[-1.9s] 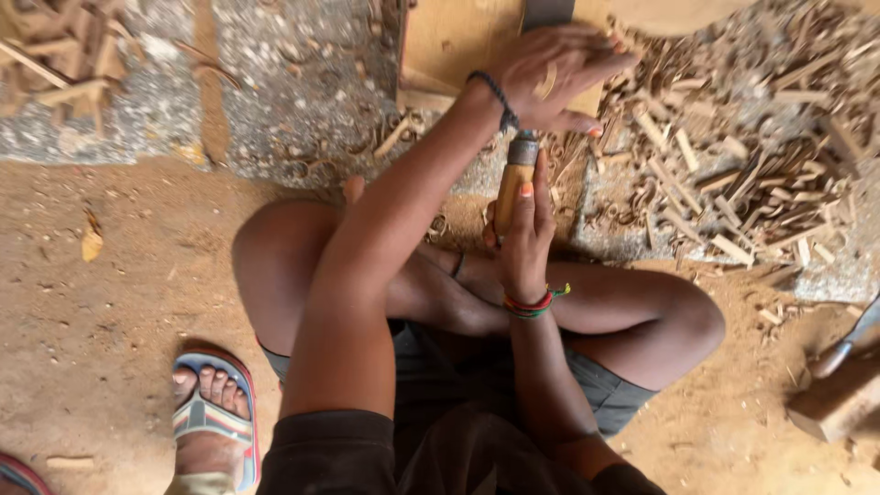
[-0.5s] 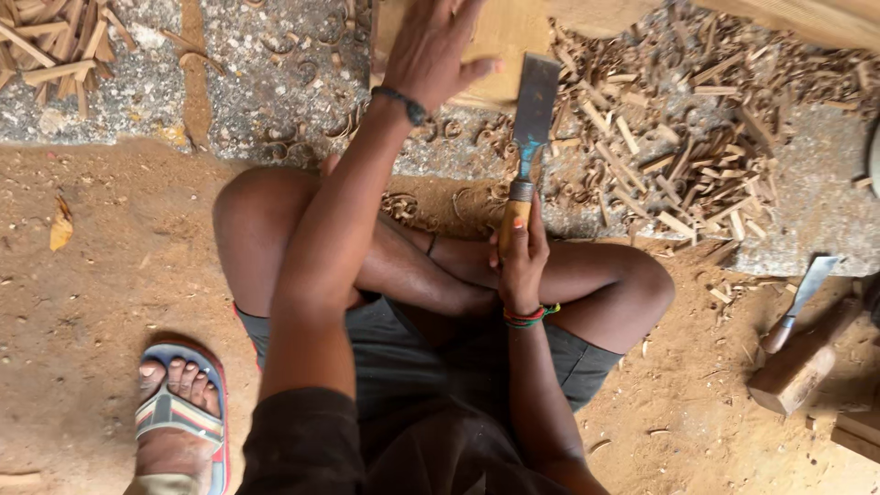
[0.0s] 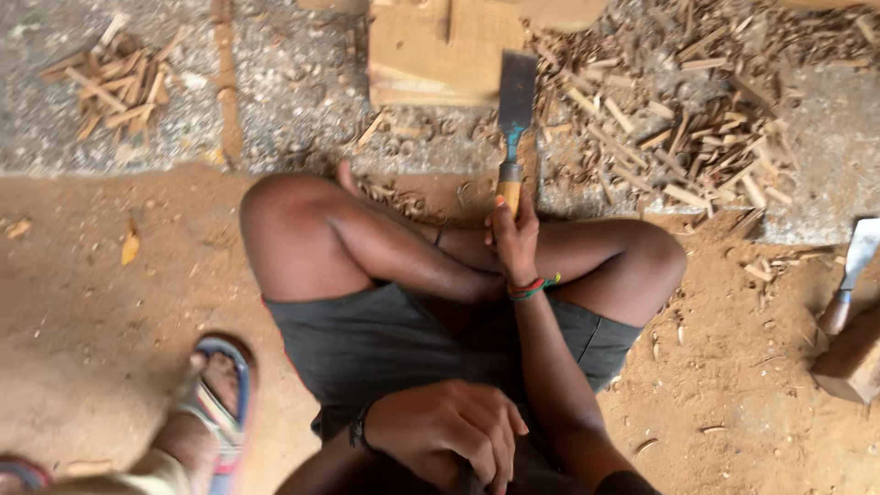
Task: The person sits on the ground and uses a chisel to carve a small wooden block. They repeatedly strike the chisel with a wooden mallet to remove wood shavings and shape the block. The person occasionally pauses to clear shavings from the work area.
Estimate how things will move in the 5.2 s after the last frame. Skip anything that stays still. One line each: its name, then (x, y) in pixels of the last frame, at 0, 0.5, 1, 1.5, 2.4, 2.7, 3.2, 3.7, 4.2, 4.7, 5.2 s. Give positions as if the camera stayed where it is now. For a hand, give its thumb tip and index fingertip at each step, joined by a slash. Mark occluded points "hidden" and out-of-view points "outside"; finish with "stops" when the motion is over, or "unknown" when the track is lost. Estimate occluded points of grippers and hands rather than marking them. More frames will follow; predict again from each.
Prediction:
wide chisel with wooden handle: (512, 148) (518, 164) (525, 162) (504, 148) (491, 139) (485, 141) (484, 97) (497, 107) (505, 143) stops
left hand: outside outside (532, 205)/(515, 197) (554, 152)/(517, 148) (542, 129)/(507, 138) (539, 126)/(518, 134) (544, 97)/(506, 98) (558, 115)/(524, 108) (559, 138)/(532, 143) (557, 132)/(524, 138) (555, 131)/(525, 140)
right hand: (498, 196)/(499, 189) (507, 213)/(505, 207) (517, 216)/(539, 186) (512, 194)/(518, 169) (505, 186)/(511, 164) (489, 183)/(497, 160) (477, 135)/(490, 112) (505, 156)/(511, 128) (518, 188)/(524, 164) (519, 177)/(518, 158) (518, 177)/(519, 158)

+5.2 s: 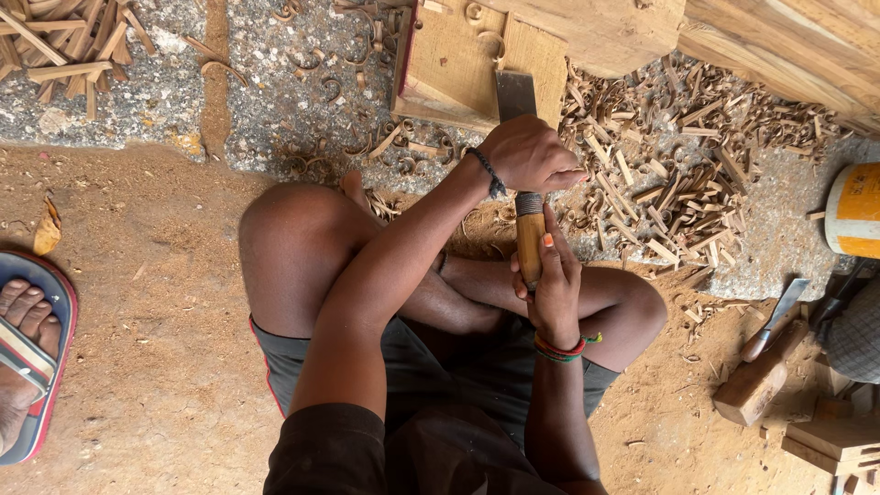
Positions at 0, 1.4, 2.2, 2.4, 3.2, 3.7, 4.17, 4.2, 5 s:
wide chisel with wooden handle: (527, 176) (507, 161) (512, 136) (509, 132) (555, 182) (558, 180) (549, 178) (545, 178) (516, 180)
left hand: (578, 177)/(543, 178) (564, 163)/(527, 164) (570, 144)/(528, 138) (567, 142)/(526, 135) (484, 86)/(483, 38) (483, 68)/(470, 40) (495, 73)/(480, 13) (497, 75)/(486, 2) (562, 190)/(526, 180)
right hand: (551, 234)/(545, 205) (515, 216)/(523, 189) (519, 184)/(525, 157) (519, 182)/(524, 153) (539, 238)/(564, 214) (547, 237)/(570, 212) (555, 238)/(558, 211) (553, 237)/(555, 210) (537, 238)/(530, 212)

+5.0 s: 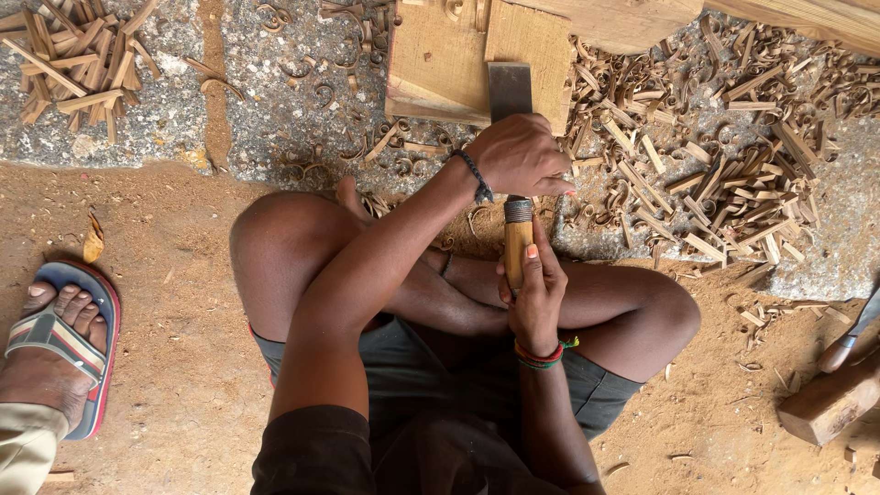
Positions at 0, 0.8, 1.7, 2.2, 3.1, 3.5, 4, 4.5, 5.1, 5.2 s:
wide chisel with wooden handle: (517, 180) (496, 159) (518, 139) (552, 191) (521, 183) (518, 177) (518, 179) (510, 166) (500, 151) (499, 150)
left hand: (571, 189)/(531, 179) (561, 152)/(570, 123) (533, 107)/(528, 74) (485, 74)/(472, 33) (583, 186)/(551, 172) (582, 172)/(551, 168) (582, 161)/(548, 162) (577, 137)/(556, 138) (574, 133)/(537, 129) (574, 132)/(533, 129)
right hand: (534, 244)/(532, 214) (501, 216)/(506, 187) (531, 212)/(535, 177) (553, 251)/(559, 223) (543, 251)/(539, 221) (541, 243)/(536, 214) (542, 240)/(538, 212) (523, 227)/(526, 199) (506, 211)/(509, 180) (506, 210)/(507, 179)

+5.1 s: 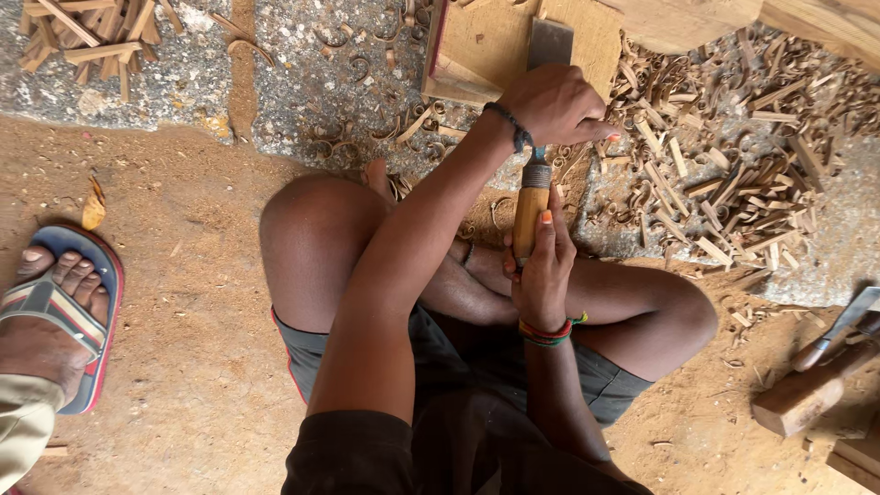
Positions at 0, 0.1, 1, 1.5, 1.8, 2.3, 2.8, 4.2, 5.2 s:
wide chisel with wooden handle: (539, 147) (538, 146) (545, 119) (580, 174) (574, 174) (574, 180) (540, 165) (571, 112) (595, 207)
small wooden stick: (539, 8) (539, 8) (539, 8) (539, 8) (539, 8) (539, 8) (539, 8) hidden (409, 26)
left hand: (615, 134)/(574, 125) (614, 132)/(570, 125) (611, 116)/(573, 105) (530, 70)/(528, 22) (521, 60)/(517, 13) (576, 84)/(573, 25) (603, 167)/(604, 130) (600, 71)/(597, 36) (398, 40)/(375, 34)
right hand: (550, 214)/(549, 180) (549, 212)/(548, 178) (556, 185)/(551, 153) (569, 235)/(562, 212) (554, 235)/(548, 221) (564, 244)/(552, 225) (539, 234)/(528, 214) (582, 182)/(552, 177) (578, 252)/(565, 248)

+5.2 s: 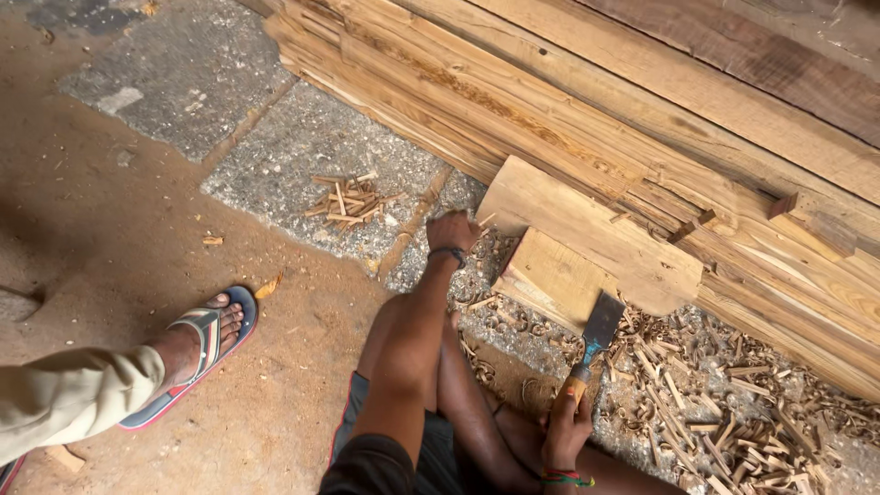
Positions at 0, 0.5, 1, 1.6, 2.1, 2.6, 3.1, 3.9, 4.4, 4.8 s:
wide chisel with wooden handle: (587, 356) (593, 362) (589, 365) (561, 346) (559, 324) (556, 322) (565, 322) (510, 296) (511, 300) (515, 301)
small wooden stick: (485, 220) (431, 220) (408, 224) (403, 186) (393, 193) (371, 158) hidden hidden hidden hidden
small pale wooden stick: (654, 342) (654, 342) (654, 342) (654, 342) (654, 342) (654, 342) (654, 342) (654, 342) (695, 361) (670, 362)
left hand: (477, 227)/(466, 224) (418, 232)/(415, 225) (397, 234)/(399, 225) (398, 200)/(406, 187) (393, 194)/(398, 183) (362, 172)/(360, 166) (369, 181)/(360, 173) (643, 350)/(649, 345) (681, 388)/(686, 369) (656, 364)/(645, 357)
right hand: (573, 390)/(564, 391) (577, 395)/(570, 398) (573, 398)/(568, 400) (544, 374)/(537, 378) (539, 351)/(534, 356) (533, 349)/(530, 353) (531, 349)/(531, 346) (486, 342)/(488, 340) (475, 348)/(481, 344) (492, 340)/(500, 339)

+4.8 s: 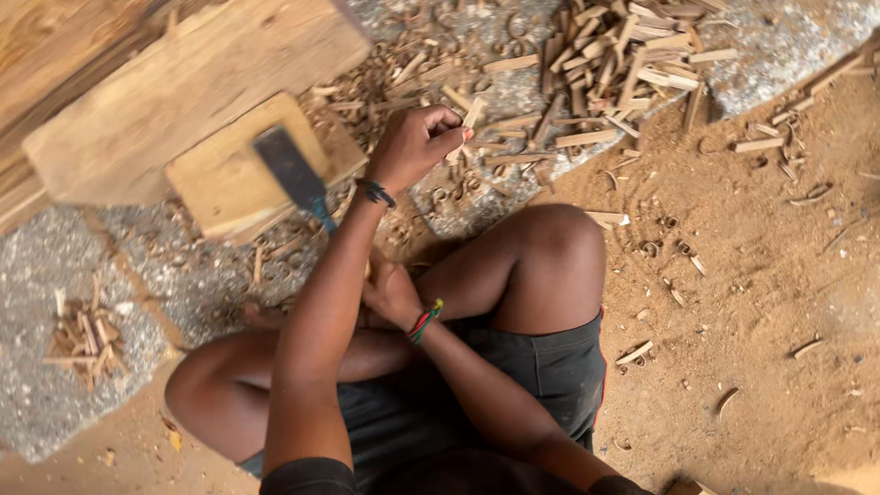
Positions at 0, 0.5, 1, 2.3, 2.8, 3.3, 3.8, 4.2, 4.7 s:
wide chisel with wooden handle: (327, 223) (334, 211) (338, 206) (336, 212) (330, 226) (356, 220) (349, 220) (351, 218) (336, 219)
small pale wooden stick: (472, 115) (274, 152) (265, 164) (252, 129) (210, 148) stops
left hand: (466, 134)/(456, 134) (289, 162)/(277, 170) (252, 152)/(263, 150) (295, 145)/(248, 114) (388, 195)/(357, 145) (417, 189)/(400, 198) (406, 188)/(392, 199) (403, 185)/(385, 199) (391, 184)/(370, 198)
right hand: (352, 278)/(362, 261) (358, 261)/(361, 250) (351, 257)/(357, 256) (349, 267)/(367, 217) (349, 266)/(360, 230) (347, 265)/(360, 232) (348, 264)/(356, 234) (355, 258)/(362, 230) (328, 265)/(344, 233)

